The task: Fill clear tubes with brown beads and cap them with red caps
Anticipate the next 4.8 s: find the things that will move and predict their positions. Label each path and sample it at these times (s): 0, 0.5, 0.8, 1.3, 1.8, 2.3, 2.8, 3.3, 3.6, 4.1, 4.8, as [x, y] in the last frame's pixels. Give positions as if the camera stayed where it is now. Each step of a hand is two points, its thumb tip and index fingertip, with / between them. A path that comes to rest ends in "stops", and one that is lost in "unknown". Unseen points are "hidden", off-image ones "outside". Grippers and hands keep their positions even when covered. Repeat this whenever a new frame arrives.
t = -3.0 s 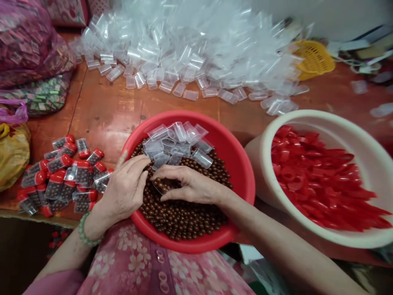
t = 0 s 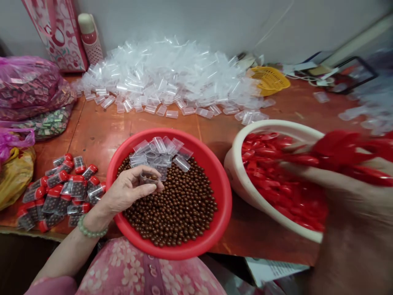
clear plastic tube: [148, 178] [147, 180] [149, 184] [144, 187] [138, 171] [138, 177] [138, 184] [139, 186] [137, 182] [140, 184] [139, 187]
bunch of red caps: [344, 156] [185, 170] [182, 181] [186, 172] stops
red cap: hidden hidden hidden hidden [165, 186] [154, 183] [141, 179] [142, 179] [140, 175] [142, 178] [138, 180]
left hand: [160, 186]/[159, 179] [160, 190]/[159, 183] [159, 191]/[161, 186] [158, 196]/[165, 190] [149, 176]/[149, 171] [149, 181]/[149, 177] [155, 191]/[159, 184] [153, 192]/[152, 190] [152, 189]/[150, 187] [151, 190]/[148, 187] [139, 169]/[155, 170]
right hand: [273, 164]/[289, 151] [191, 178]/[178, 170] [175, 178]/[164, 171] [151, 182]/[148, 186] [169, 191]/[165, 191] [167, 190]/[165, 193] [145, 183]/[141, 180] [146, 183]/[140, 182] [146, 179]/[143, 180] [146, 183]/[142, 183] [141, 183]/[131, 184]

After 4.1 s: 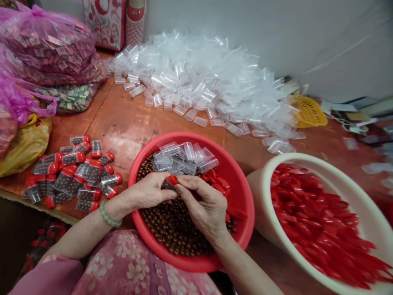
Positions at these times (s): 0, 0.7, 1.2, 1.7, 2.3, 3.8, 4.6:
clear plastic tube: [168, 185] [165, 187] [165, 181] [163, 184] [160, 188] hidden hidden
red cap: [173, 179] [169, 181] [177, 175] [169, 177] [164, 176] hidden hidden
left hand: [179, 194]/[177, 190] [173, 170]/[185, 174] [169, 163]/[175, 164] [162, 156]/[184, 183] [165, 155]/[174, 162] unknown
right hand: [177, 186]/[175, 185] [174, 186]/[167, 184] [183, 181]/[185, 168] [158, 192]/[164, 167] [149, 200]/[157, 164] [174, 186]/[170, 175] [160, 165]/[155, 159]

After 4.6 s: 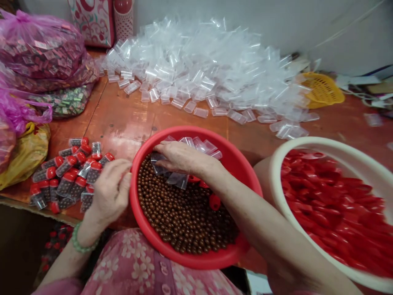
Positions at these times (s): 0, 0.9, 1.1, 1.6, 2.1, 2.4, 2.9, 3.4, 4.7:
clear plastic tube: [159, 162] hidden hidden [173, 182] [176, 185] [172, 186] [171, 181] [172, 186] [171, 191]
red cap: hidden hidden hidden hidden hidden hidden hidden [207, 176] [200, 185]
left hand: [127, 174]/[131, 165] [162, 191]/[161, 183] [162, 189]/[162, 185] [160, 182]/[165, 183] [164, 193]/[177, 171] [174, 198]/[182, 179] [174, 188]/[182, 182] [177, 197]/[182, 195] [188, 210]/[187, 194]
right hand: [159, 163]/[154, 157] [194, 211]/[187, 210] [180, 206]/[172, 201] [169, 191]/[165, 180] [179, 193]/[171, 181] [180, 194]/[168, 175] [185, 193]/[179, 185] [218, 181]/[211, 171] [178, 200]/[175, 186]

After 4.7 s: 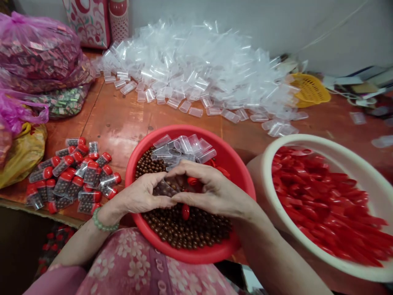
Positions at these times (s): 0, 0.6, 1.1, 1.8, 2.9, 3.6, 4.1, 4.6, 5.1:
clear plastic tube: [166, 188] [164, 188] [163, 187] [165, 190] [161, 189] [166, 195] [168, 198] [167, 201] [161, 196]
red cap: [193, 180] [196, 186] [194, 187] [185, 185] [187, 175] [171, 183] [172, 190] [170, 195] [164, 183]
left hand: [182, 205]/[181, 191] [180, 203]/[180, 190] [179, 200]/[175, 188] [183, 199]/[172, 188] [182, 197]/[174, 188] [182, 204]/[183, 197] [178, 207]/[178, 205] [178, 211]/[180, 210] [184, 208]/[173, 206]
right hand: [172, 195]/[169, 182] [172, 195]/[174, 185] [171, 197]/[187, 192] [193, 152]/[179, 167] [183, 180]/[182, 165] [173, 185]/[170, 181] [174, 191]/[172, 189] [174, 195]/[174, 197] [155, 211]/[161, 175]

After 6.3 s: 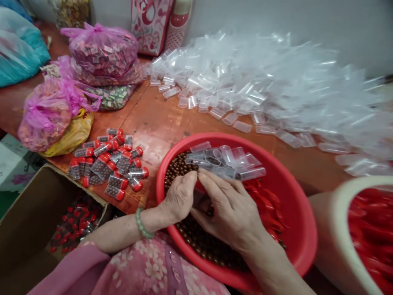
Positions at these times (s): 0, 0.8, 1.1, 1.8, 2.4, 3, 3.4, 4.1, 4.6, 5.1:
clear plastic tube: hidden hidden [228, 184] [203, 185] [203, 197] [200, 190] [204, 186] [200, 182] stops
red cap: hidden hidden hidden hidden hidden [231, 211] [219, 208] [215, 205] [239, 184] [234, 191]
left hand: [194, 179]/[205, 189] [123, 149]/[124, 142] [170, 170]/[175, 164] [194, 173]/[207, 172] [204, 175]/[209, 181] [204, 199]/[209, 194] [206, 196]/[208, 192] [206, 188]/[206, 182] [205, 193]/[216, 181] [207, 197]/[210, 188]
right hand: [191, 201]/[202, 175] [229, 207]/[218, 201] [225, 190]/[226, 189] [202, 190]/[204, 184] [191, 210]/[189, 206] [217, 196]/[204, 190] [218, 216]/[214, 205] [229, 204]/[221, 201] [206, 189]/[204, 174] [203, 189]/[208, 179]

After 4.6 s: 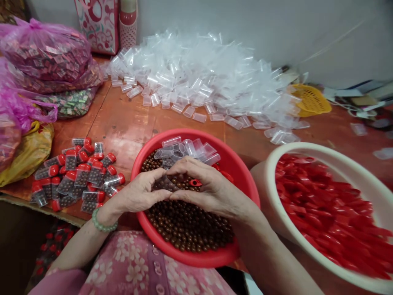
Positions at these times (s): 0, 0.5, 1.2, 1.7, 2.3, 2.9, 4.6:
red cap: [195, 183] [194, 189] [191, 202] [181, 192] [178, 180] [174, 183] [168, 172]
left hand: [173, 194]/[181, 180] [175, 198]/[177, 187] [175, 192]/[175, 181] [176, 190]/[175, 181] [180, 198]/[187, 188] [177, 194]/[180, 191] [179, 178]/[184, 180]
right hand: [171, 193]/[167, 179] [170, 193]/[173, 181] [174, 193]/[191, 191] [183, 197]/[182, 197] [186, 185]/[176, 177] [180, 191]/[170, 188] [159, 189]/[166, 167]

